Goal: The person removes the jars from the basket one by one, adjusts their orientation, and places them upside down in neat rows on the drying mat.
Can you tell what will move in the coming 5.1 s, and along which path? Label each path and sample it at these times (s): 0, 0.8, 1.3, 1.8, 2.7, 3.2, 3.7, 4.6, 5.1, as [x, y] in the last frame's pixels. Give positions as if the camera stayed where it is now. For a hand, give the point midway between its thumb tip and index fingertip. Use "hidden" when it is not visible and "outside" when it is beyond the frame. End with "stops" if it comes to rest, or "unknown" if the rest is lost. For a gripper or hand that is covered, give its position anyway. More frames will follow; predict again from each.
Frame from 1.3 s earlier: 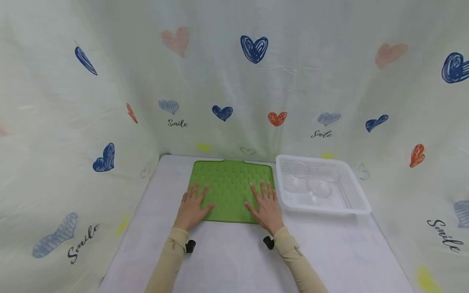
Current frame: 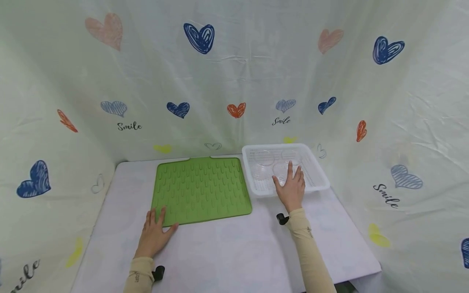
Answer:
clear plastic jar: [282, 169] [282, 169] [283, 170] [284, 167] [279, 161] [266, 157] [238, 170] [224, 186] [221, 188]
left hand: [165, 218] [163, 219] [163, 220] [159, 220] [158, 223] stops
right hand: [281, 170] [284, 172] [284, 171] [286, 171] [283, 160] [270, 158] [241, 167] [221, 187] [217, 190]

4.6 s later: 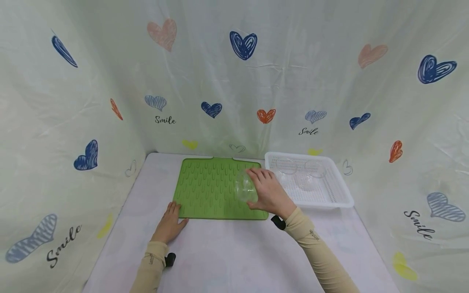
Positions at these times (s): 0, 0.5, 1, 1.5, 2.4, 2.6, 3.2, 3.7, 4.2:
clear plastic jar: [249, 186] [246, 188] [244, 189] [245, 190] [240, 192] [239, 192] [238, 186] stops
left hand: [179, 214] [178, 214] [197, 183] [229, 186] [235, 192] [234, 193] [224, 188] stops
right hand: [245, 187] [240, 190] [238, 192] [239, 193] [235, 195] [234, 194] [259, 172] [248, 182] [247, 180]

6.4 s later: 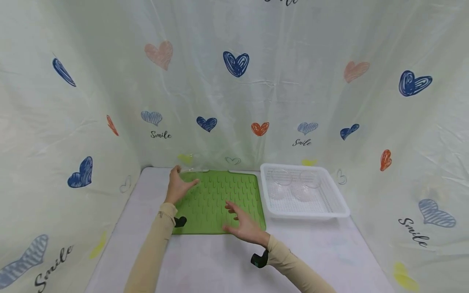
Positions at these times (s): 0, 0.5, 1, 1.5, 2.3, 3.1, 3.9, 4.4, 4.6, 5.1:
clear plastic jar: [188, 168] [189, 171] [188, 172] [186, 172] [187, 177] stops
left hand: [185, 173] [184, 176] [182, 178] [180, 179] [172, 187] [186, 219] [188, 227] stops
right hand: [221, 215] [209, 253] [207, 260] [209, 250] [217, 231] [233, 218] [280, 187] [289, 187] [288, 187] [284, 188]

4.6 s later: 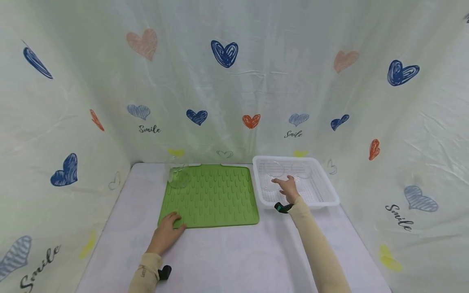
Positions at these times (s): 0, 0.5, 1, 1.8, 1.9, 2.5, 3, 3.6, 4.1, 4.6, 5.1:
clear plastic jar: [273, 177] [273, 177] [273, 177] [273, 177] [273, 177] [275, 176] [277, 174] [280, 172] [279, 174] [262, 178] [246, 184]
right hand: [280, 179] [277, 180] [274, 180] [273, 177] [274, 176] [279, 176] [278, 175] [282, 173] [278, 176] [262, 181] [249, 188]

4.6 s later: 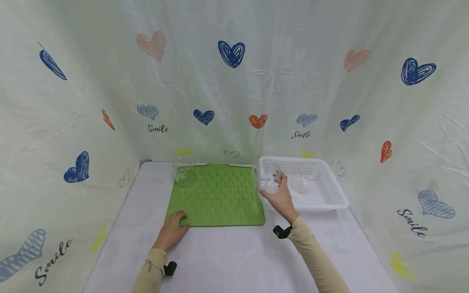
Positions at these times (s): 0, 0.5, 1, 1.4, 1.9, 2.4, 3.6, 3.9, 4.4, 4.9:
clear plastic jar: [267, 178] [252, 184] [247, 189] [244, 190] [239, 193] [237, 198] [236, 198] [235, 193] [231, 185] [231, 189]
left hand: [184, 223] [183, 222] [183, 212] [203, 192] [232, 193] [234, 200] [232, 200] [225, 196] [219, 188] [219, 192]
right hand: [267, 181] [255, 188] [249, 191] [246, 193] [241, 196] [236, 201] [233, 201] [237, 188] [255, 178] [243, 187]

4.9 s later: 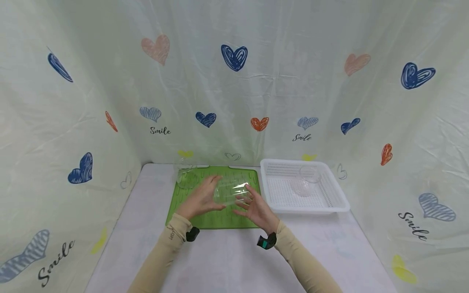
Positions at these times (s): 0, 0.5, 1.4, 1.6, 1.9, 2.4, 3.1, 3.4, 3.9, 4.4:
clear plastic jar: [232, 191] [234, 193] [238, 188] [237, 189] [234, 191] [231, 192] [230, 188] [225, 180] [219, 168] [216, 168]
left hand: [221, 193] [222, 195] [221, 193] [223, 194] [226, 197] [225, 198] [222, 195] [217, 184] [212, 173] [211, 172]
right hand: [245, 189] [246, 189] [246, 184] [241, 185] [237, 188] [233, 190] [244, 183] [249, 193] [244, 214] [247, 220]

